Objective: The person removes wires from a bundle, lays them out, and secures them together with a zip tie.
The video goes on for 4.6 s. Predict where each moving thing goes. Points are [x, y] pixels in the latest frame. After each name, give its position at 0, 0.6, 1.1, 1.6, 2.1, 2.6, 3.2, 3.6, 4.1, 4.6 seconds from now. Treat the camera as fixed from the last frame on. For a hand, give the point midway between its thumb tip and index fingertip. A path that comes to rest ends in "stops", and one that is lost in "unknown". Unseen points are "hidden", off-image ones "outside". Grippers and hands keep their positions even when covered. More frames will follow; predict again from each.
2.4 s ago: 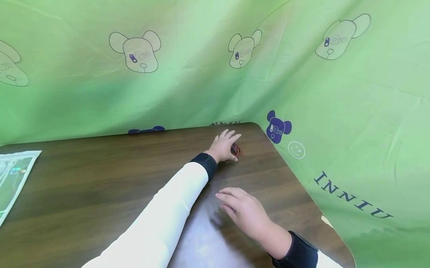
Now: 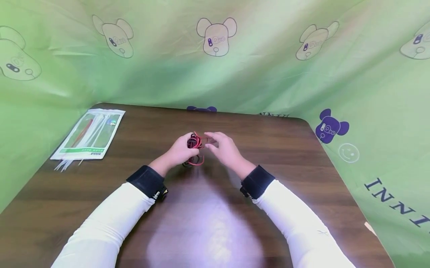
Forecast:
bundle of red and black wires: [194, 146] [188, 139] [174, 132] [172, 130] [174, 135] stops
red wire: hidden [193, 158] [196, 150] [194, 151] [198, 149] [200, 144] [204, 141] [202, 141] [204, 140] [208, 140]
left hand: [198, 147] [191, 139] [174, 130] [171, 126] [176, 131] [179, 129] [178, 132] stops
right hand: [205, 139] [199, 158] [210, 156] [210, 159] [215, 155] [219, 145] [224, 140] [222, 140] [224, 138] [231, 138]

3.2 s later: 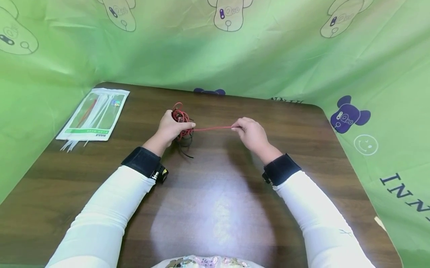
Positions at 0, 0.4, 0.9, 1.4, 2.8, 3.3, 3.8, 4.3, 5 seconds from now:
bundle of red and black wires: [182, 124] [181, 123] [180, 121] [180, 123] [174, 131] [172, 129] [173, 129] [171, 128] [164, 130]
red wire: [212, 128] [210, 128] [212, 127] [216, 127] [219, 121] [219, 122] [222, 120] [224, 122] [221, 124]
left hand: [185, 118] [187, 118] [184, 116] [184, 119] [179, 122] [173, 119] [173, 120] [171, 118] [165, 124]
right hand: [233, 128] [232, 128] [234, 126] [241, 127] [259, 113] [261, 116] [266, 114] [270, 118] [271, 117]

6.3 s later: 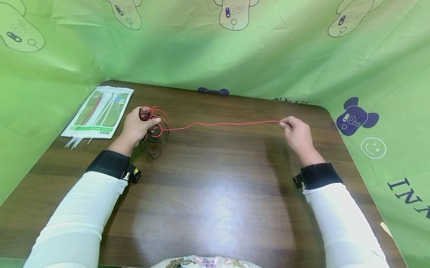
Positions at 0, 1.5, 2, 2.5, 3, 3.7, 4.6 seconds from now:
bundle of red and black wires: [154, 127] [147, 132] [144, 130] [144, 130] [143, 130] [140, 133] [138, 131]
left hand: [152, 114] [148, 117] [143, 116] [143, 115] [139, 114] [142, 115] [138, 116]
right hand: [285, 122] [294, 118] [295, 121] [297, 122] [297, 121] stops

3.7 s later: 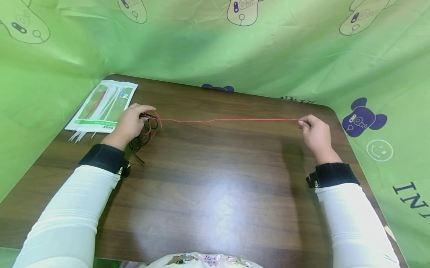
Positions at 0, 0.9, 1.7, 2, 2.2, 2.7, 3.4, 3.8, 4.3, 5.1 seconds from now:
bundle of red and black wires: [144, 130] [142, 128] [138, 129] [139, 128] [137, 128] [138, 128] [137, 127] [136, 127] [139, 131] [135, 133]
left hand: [147, 111] [142, 112] [137, 113] [134, 115] [133, 112] [134, 112] [131, 113] [128, 115] [129, 112] [130, 116]
right hand: [305, 120] [305, 118] [303, 115] [303, 116] [302, 116] [305, 115] [307, 118] [310, 117] [314, 117] [314, 116]

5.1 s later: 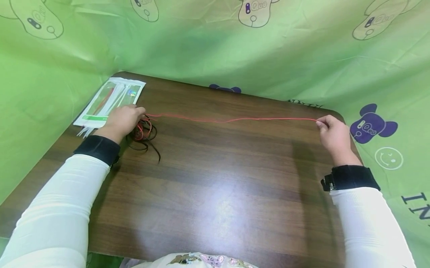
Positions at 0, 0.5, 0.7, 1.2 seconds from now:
left hand: [138, 114] [136, 108] [130, 112] [129, 105]

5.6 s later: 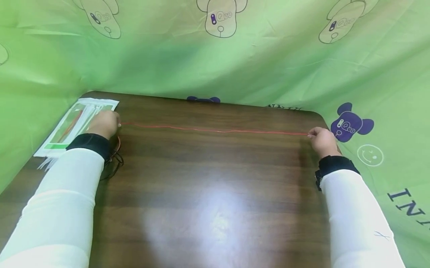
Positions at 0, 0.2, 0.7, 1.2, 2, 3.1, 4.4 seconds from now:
bundle of red and black wires: [114, 160] [114, 160] [115, 160] [117, 159] [122, 153] [101, 162] [107, 170]
red wire: [215, 131] [215, 131] [215, 136] [217, 136] [218, 140] [215, 154] [215, 154]
left hand: [114, 125] [114, 126] [115, 129] [115, 129] [120, 131] [102, 139] [109, 171]
right hand: [315, 135] [312, 136] [309, 141] [310, 142] [309, 146] [259, 162] [232, 178]

